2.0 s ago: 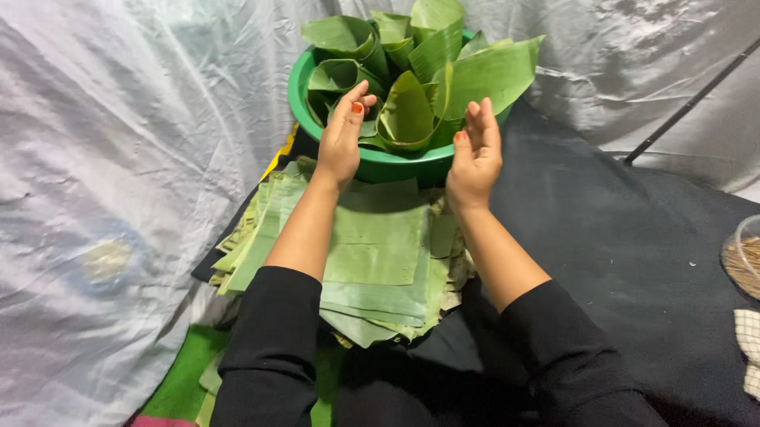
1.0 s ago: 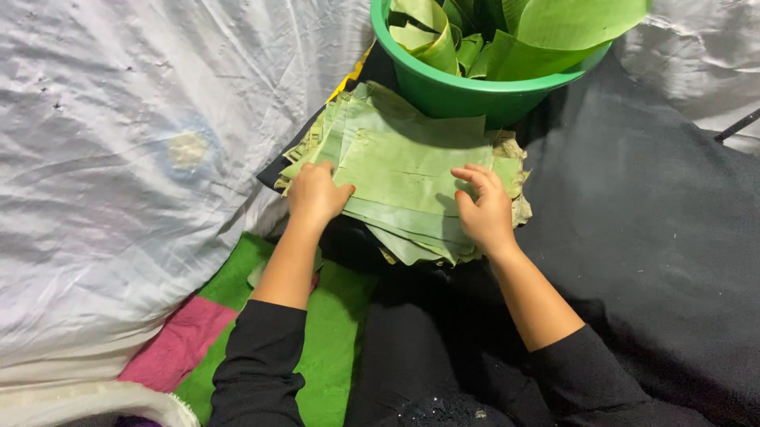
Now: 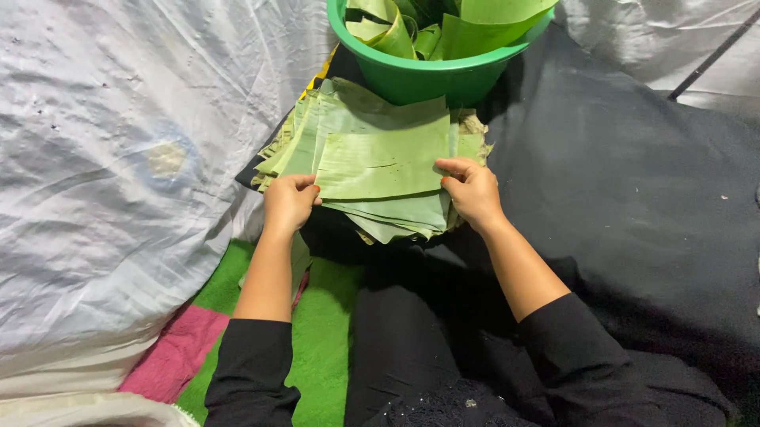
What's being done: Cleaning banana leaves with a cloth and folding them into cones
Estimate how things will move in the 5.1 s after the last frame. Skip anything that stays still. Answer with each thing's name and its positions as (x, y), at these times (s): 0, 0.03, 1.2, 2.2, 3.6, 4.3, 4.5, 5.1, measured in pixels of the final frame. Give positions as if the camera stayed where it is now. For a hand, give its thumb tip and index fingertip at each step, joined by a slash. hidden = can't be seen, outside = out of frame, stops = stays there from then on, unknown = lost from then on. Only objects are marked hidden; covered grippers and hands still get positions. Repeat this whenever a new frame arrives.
small rectangular banana leaf piece: (382, 165) (384, 164) (639, 199) (658, 228) (628, 223) stops
white checked cloth: outside outside outside outside (679, 244) (673, 235) (672, 238) (679, 235)
left hand: (315, 192)/(314, 182) (316, 192)/(315, 182) (515, 200)/(519, 186) (555, 217)/(563, 210) (544, 217)/(553, 215) (550, 219)/(551, 207) (546, 224)/(555, 210) (545, 227)/(554, 206)
right hand: (446, 183)/(436, 162) (448, 184)/(438, 162) (668, 244)/(678, 219) (741, 288)/(755, 265) (641, 232)/(647, 212) (640, 223)/(646, 200) (639, 225)/(646, 204) (648, 222)/(651, 200)

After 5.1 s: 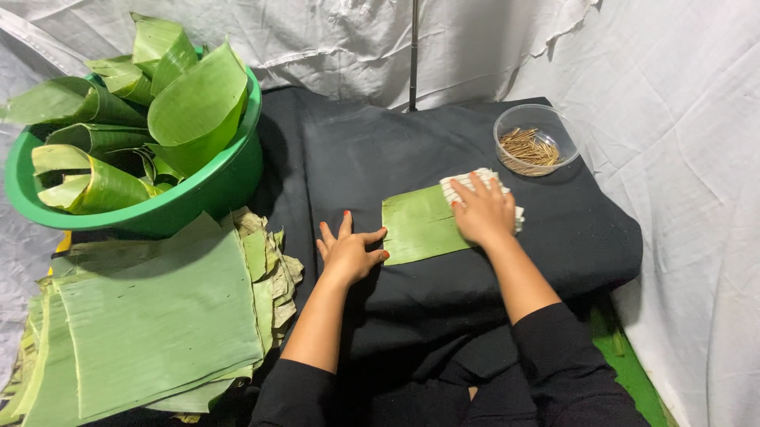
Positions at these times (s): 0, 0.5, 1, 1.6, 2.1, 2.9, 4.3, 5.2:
small rectangular banana leaf piece: (441, 221) (445, 219) (443, 220) (448, 219) (446, 218) (445, 216) (462, 211) (445, 213)
white checked cloth: (481, 203) (431, 215) (486, 208) (461, 219) (477, 217) (444, 224) (424, 219) (365, 212)
left hand: (385, 254)/(384, 230) (386, 256)/(383, 231) (387, 256)/(384, 232) (387, 257)/(383, 231) (387, 254)/(383, 229) (383, 253)/(379, 225) (455, 215)/(450, 202) (388, 202)/(387, 186)
right hand: (457, 204)/(451, 185) (407, 223)/(401, 204) (461, 206)/(458, 188) (444, 227)/(436, 206) (454, 215)/(448, 199) (490, 224)/(484, 203) stops

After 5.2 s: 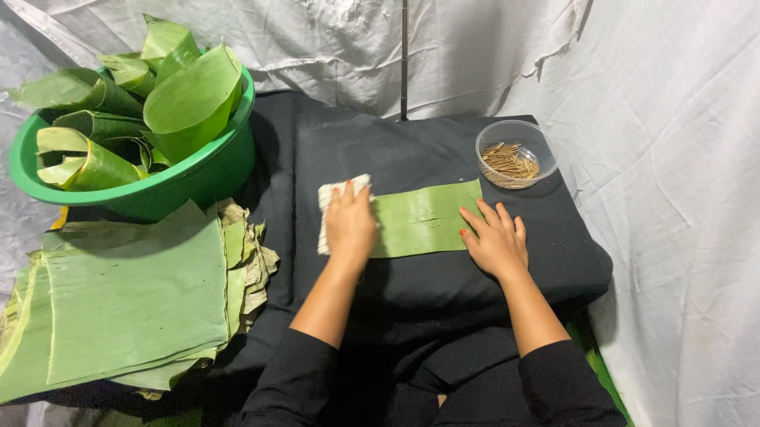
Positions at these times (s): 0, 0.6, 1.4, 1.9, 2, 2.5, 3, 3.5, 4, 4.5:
small rectangular banana leaf piece: (422, 219) (426, 219) (424, 221) (432, 218) (441, 217) (423, 221) (427, 221) (427, 221) (419, 223) (416, 223)
white checked cloth: (343, 213) (386, 219) (422, 219) (389, 218) (400, 218) (360, 220) (308, 204) (291, 220) stops
left hand: (364, 206)/(366, 190) (412, 220)/(407, 205) (447, 224)/(442, 207) (418, 218)/(410, 201) (439, 220)/(430, 201) (390, 223)/(386, 208) (332, 202)/(333, 190) (356, 232)/(353, 217) (369, 262)/(370, 239) (359, 248)/(360, 247)
right hand: (466, 231)/(462, 211) (467, 231)/(462, 212) (467, 232)/(463, 213) (466, 230)/(462, 212) (468, 231)/(462, 212) (465, 230)/(461, 212) (466, 231)/(463, 212) (475, 228)/(471, 209) (473, 226)/(465, 211) (457, 264)/(459, 231)

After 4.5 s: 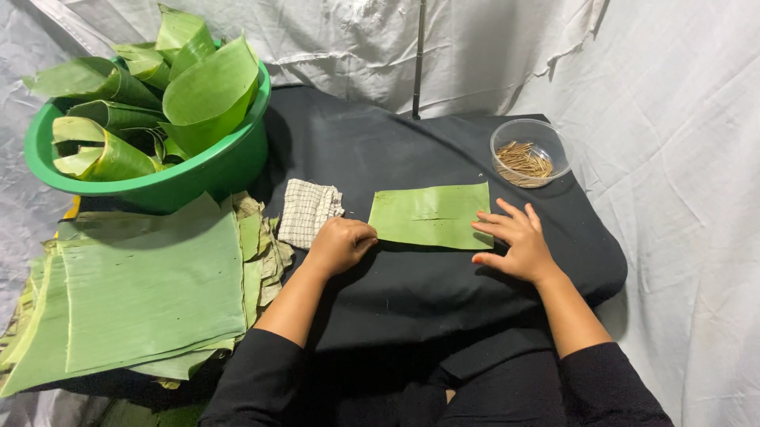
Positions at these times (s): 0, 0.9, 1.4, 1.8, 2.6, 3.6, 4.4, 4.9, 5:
white checked cloth: (309, 212) (309, 212) (309, 212) (309, 212) (306, 208) (409, 219) (416, 215) (370, 213) (381, 215)
left hand: (372, 240)/(374, 240) (359, 222)/(363, 217) (354, 204)/(354, 196) (350, 205)/(350, 197) (332, 225)/(316, 192) (437, 224)/(436, 208) (445, 219)/(440, 202) (393, 210)/(391, 195) (405, 211)/(403, 194)
right hand: (470, 259)/(473, 227) (493, 219)/(489, 216) (475, 182)/(475, 182) (466, 203)/(470, 168) (474, 228)/(466, 207) stops

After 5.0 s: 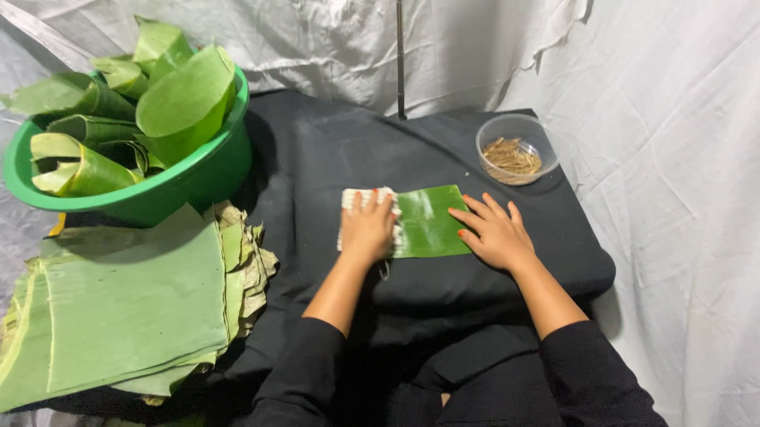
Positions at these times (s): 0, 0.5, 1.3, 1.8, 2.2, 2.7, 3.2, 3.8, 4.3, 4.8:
white checked cloth: (369, 219) (370, 221) (374, 224) (394, 225) (399, 228) (405, 223) (440, 207) (446, 210) (394, 219) (431, 208)
left hand: (393, 215)/(391, 198) (394, 219)/(390, 205) (401, 226)/(395, 208) (416, 223)/(410, 211) (365, 245)/(360, 213) (357, 255)/(347, 220) stops
right hand: (462, 232)/(454, 214) (461, 232)/(453, 215) (459, 232)/(452, 215) (462, 232)/(453, 215) (459, 223)/(456, 205) (390, 234)/(390, 211) (436, 206)/(428, 197) (435, 214)/(424, 202) (382, 233)/(375, 214) (424, 212)/(415, 200)

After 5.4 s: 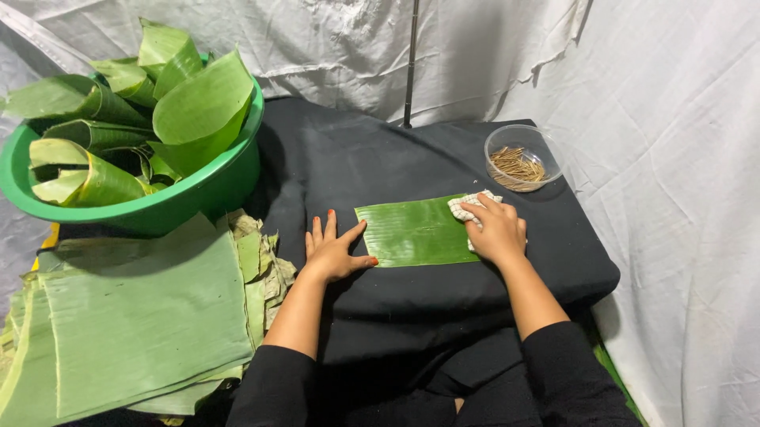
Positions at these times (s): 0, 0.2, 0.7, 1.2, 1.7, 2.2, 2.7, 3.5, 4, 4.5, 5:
small rectangular banana leaf piece: (423, 231) (422, 233) (424, 232) (426, 231) (420, 229) (420, 225) (424, 226) (416, 231) (413, 235) stops
white checked cloth: (481, 217) (467, 213) (473, 221) (534, 230) (544, 228) stops
left hand: (377, 261)/(363, 223) (376, 262)/(362, 223) (377, 261)/(362, 223) (377, 261)/(363, 224) (374, 267)/(372, 245) (368, 256)/(370, 250) (366, 239)/(373, 231) (367, 239)/(353, 207) (352, 231)/(335, 217) (347, 249)/(338, 226) (344, 234)/(347, 206)
right hand: (471, 224)/(462, 209) (455, 216)/(445, 205) (461, 220)/(458, 205) (532, 227)/(522, 211) (509, 227)/(503, 210) (487, 255)/(486, 241) (495, 239)/(488, 229) (473, 196)/(475, 191) (471, 210)/(470, 192) (471, 208)/(470, 191) (465, 209)/(460, 189)

